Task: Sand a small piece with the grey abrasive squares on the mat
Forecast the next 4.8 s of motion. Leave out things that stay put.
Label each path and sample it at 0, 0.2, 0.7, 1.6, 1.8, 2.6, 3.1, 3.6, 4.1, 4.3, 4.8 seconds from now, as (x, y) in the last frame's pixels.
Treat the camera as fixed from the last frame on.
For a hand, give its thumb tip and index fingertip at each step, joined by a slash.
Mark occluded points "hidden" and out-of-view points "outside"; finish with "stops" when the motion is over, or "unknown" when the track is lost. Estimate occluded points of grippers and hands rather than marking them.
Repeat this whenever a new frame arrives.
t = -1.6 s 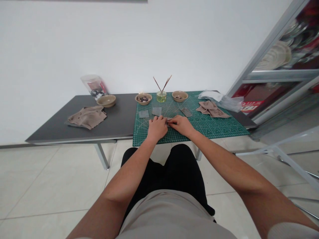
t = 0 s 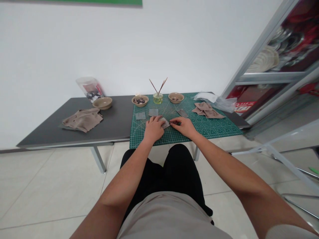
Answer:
right hand: (171, 124)/(169, 123) (170, 126)/(167, 123) (168, 128)/(165, 128) stops

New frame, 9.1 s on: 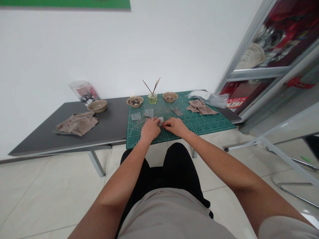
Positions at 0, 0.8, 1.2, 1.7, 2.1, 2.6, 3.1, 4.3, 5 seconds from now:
small dark piece: (162, 125) (162, 123) (162, 121) (162, 120) (161, 115) (165, 125) (165, 125) (164, 123) (162, 122)
right hand: (164, 127)/(161, 127) (164, 125)/(161, 126) (162, 123)/(159, 124) (164, 122)/(161, 122) (162, 118)/(160, 117) (166, 127)/(163, 127) (166, 127)/(163, 127) (165, 124)/(162, 124) (164, 124)/(161, 124)

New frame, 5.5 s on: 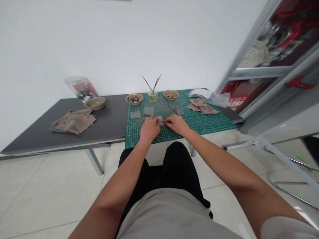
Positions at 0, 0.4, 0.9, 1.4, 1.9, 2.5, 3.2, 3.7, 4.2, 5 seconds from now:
right hand: (165, 123)/(162, 123) (167, 122)/(165, 122) (166, 124)/(163, 124) (163, 124)/(161, 125) (163, 124)/(159, 124) (164, 124)/(162, 124) (162, 125)/(159, 126) stops

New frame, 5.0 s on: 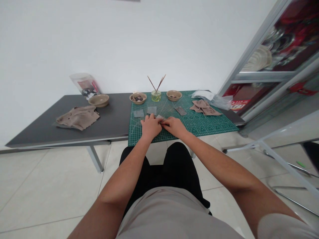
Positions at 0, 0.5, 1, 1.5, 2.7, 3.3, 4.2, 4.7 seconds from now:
small dark piece: (160, 123) (160, 123) (161, 123) (168, 122) (167, 118) (168, 111) (159, 117) (153, 118)
left hand: (159, 123)/(162, 121) (159, 123)/(162, 120) (159, 123)/(162, 120) (164, 123)/(162, 121) (164, 124)/(163, 121) (160, 124)/(163, 121) (160, 121)/(158, 116) (156, 120)/(151, 117)
right hand: (162, 126)/(159, 127) (162, 126)/(159, 126) (163, 127)/(159, 127) (169, 124)/(166, 124) (168, 120)/(165, 120) (168, 111)/(168, 110) (160, 116)/(161, 116) (155, 121)/(159, 114)

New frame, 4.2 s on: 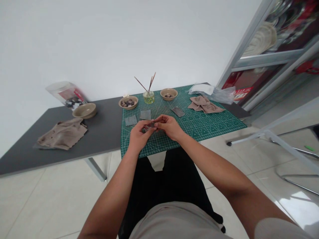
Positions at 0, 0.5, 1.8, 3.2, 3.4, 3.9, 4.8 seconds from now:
small dark piece: (154, 124) (146, 125) (147, 124) (148, 125) (146, 128) stops
left hand: (155, 128)/(153, 122) (150, 128)/(144, 125) (148, 126)/(148, 126) (148, 129)/(150, 129) (149, 130)/(149, 132) stops
right hand: (153, 125)/(155, 122) (150, 128)/(154, 118) (149, 121)/(150, 121) (148, 125)/(149, 125) (147, 128)/(150, 127) stops

